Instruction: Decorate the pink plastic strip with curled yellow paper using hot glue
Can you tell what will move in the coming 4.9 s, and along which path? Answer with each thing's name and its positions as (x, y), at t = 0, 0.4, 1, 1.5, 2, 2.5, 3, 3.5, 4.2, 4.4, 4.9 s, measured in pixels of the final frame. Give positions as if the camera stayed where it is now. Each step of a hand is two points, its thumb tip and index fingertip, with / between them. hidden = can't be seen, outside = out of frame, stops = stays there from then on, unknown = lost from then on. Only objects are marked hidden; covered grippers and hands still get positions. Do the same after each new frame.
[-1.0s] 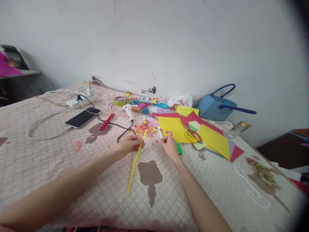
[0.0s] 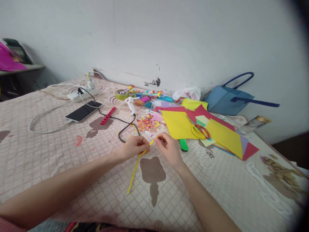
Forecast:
yellow paper strip: (136, 166) (136, 166) (132, 166) (133, 167) (133, 168) (132, 168) (132, 168) (137, 171) (131, 170) stops
left hand: (152, 147)/(149, 149) (154, 146)/(151, 143) (153, 141)/(151, 140) (154, 144)/(151, 138) (153, 144)/(150, 139) (152, 144)/(150, 139) (152, 144)/(150, 141) (154, 147)/(151, 140) (152, 144)/(150, 142) (152, 145)/(153, 142) (152, 145)/(151, 144)
right hand: (157, 139)/(156, 141) (154, 142)/(152, 145) (155, 145)/(153, 138) (156, 143)/(151, 139) (157, 143)/(151, 141) (156, 143)/(151, 142) (156, 144)/(152, 142) (156, 144)/(152, 142) (157, 145)/(152, 144) (156, 145)/(153, 148) (154, 148)/(152, 147)

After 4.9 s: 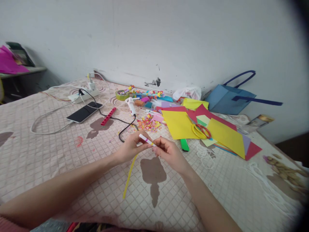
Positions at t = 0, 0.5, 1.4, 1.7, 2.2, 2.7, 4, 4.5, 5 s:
yellow paper strip: (131, 169) (115, 166) (153, 145) (154, 139) (150, 138) (150, 140) (151, 146) (150, 138) (152, 137)
white marker pen: (151, 144) (152, 142) (156, 139) (164, 138) (152, 142) (150, 142) (148, 141) stops
right hand: (154, 149)/(152, 147) (156, 145)/(153, 148) (159, 141)/(157, 142) (163, 140)/(160, 139) (156, 146)/(156, 141) (155, 146)/(152, 145) (156, 146)/(151, 145) (154, 146)/(150, 145) (152, 146)/(149, 141)

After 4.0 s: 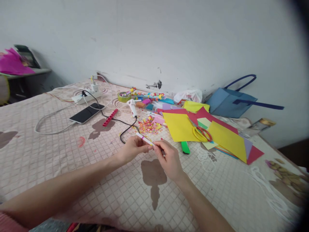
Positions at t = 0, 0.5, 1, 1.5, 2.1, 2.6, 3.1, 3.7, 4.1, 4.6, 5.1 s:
yellow paper strip: (152, 148) (151, 139) (153, 139) (153, 137) (153, 138) (154, 139) (154, 138) (154, 133) stops
left hand: (154, 148)/(151, 147) (152, 145)/(150, 143) (151, 144)/(150, 143) (151, 143)/(148, 144) (151, 144)/(149, 142) (151, 146)/(151, 143) (151, 145)/(150, 143) (150, 140)/(149, 142) (148, 140)/(148, 142) (151, 144)/(151, 143) (151, 144)/(149, 144)
right hand: (156, 147)/(152, 147) (155, 148)/(151, 147) (153, 148)/(150, 142) (151, 148)/(146, 140) (150, 149)/(145, 145) (153, 147)/(149, 148) (153, 146)/(150, 150) (151, 150)/(151, 143) (152, 151)/(146, 142) (155, 147)/(151, 142) (154, 147)/(153, 146)

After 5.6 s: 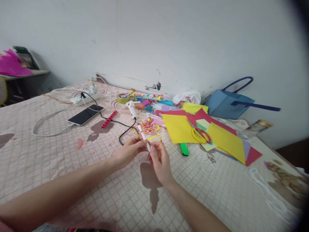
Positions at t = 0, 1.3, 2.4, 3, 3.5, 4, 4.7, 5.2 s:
yellow paper strip: (153, 137) (166, 144) (166, 147) (165, 147) (163, 145) (162, 146) (153, 171) (151, 177)
white marker pen: (146, 141) (145, 145) (144, 139) (142, 137) (139, 135) (142, 136) (150, 152) (149, 155)
left hand: (148, 141)/(149, 141) (151, 145)/(146, 146) (149, 141)/(145, 144) (145, 138)/(144, 140) (142, 134)/(143, 138) (145, 137)/(141, 140) (150, 151)/(146, 155) (150, 155)/(147, 158)
right hand: (152, 148)/(149, 148) (155, 144)/(152, 149) (156, 144)/(154, 149) (157, 144)/(154, 146) (158, 143)/(154, 146) (157, 144)/(152, 146) (153, 150)/(154, 152) (151, 155)/(149, 151)

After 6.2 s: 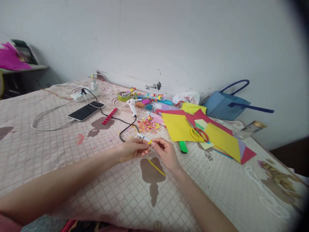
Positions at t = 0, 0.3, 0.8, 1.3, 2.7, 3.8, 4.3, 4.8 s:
yellow paper strip: (154, 165) (152, 160) (151, 157) (150, 145) (149, 143) (145, 144) stops
left hand: (151, 147)/(151, 147) (151, 145)/(150, 147) (152, 141)/(150, 148) (152, 142)/(150, 149) (150, 140)/(148, 150) stops

